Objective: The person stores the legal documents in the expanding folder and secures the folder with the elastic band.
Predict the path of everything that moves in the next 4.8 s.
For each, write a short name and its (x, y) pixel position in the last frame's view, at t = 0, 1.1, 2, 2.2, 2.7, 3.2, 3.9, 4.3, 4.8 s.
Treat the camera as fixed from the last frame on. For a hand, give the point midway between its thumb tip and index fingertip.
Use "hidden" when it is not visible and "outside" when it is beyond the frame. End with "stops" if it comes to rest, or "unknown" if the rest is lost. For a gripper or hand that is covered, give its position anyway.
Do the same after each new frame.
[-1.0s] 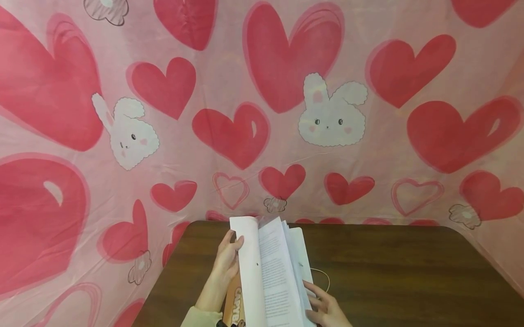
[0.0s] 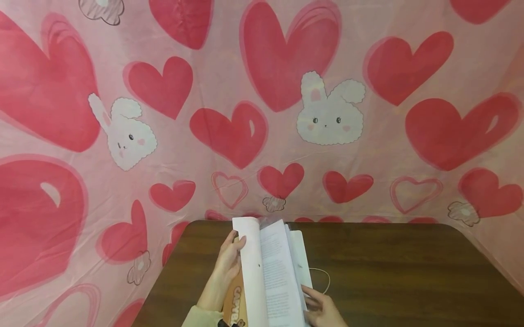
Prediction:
left hand: (241, 234) (255, 240) (277, 242) (280, 245) (273, 260) (252, 269) (235, 285) (235, 289) (236, 290)

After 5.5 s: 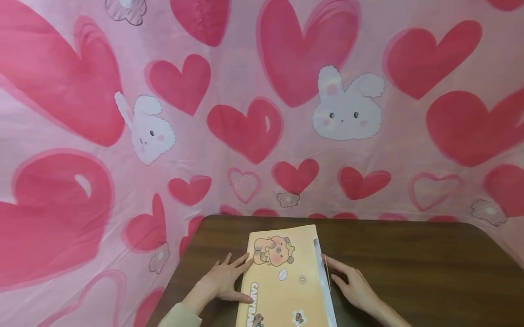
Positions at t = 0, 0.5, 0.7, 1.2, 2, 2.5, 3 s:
right hand: (328, 269) (326, 268) (324, 268) (316, 274) (308, 279) (303, 285) (300, 282)

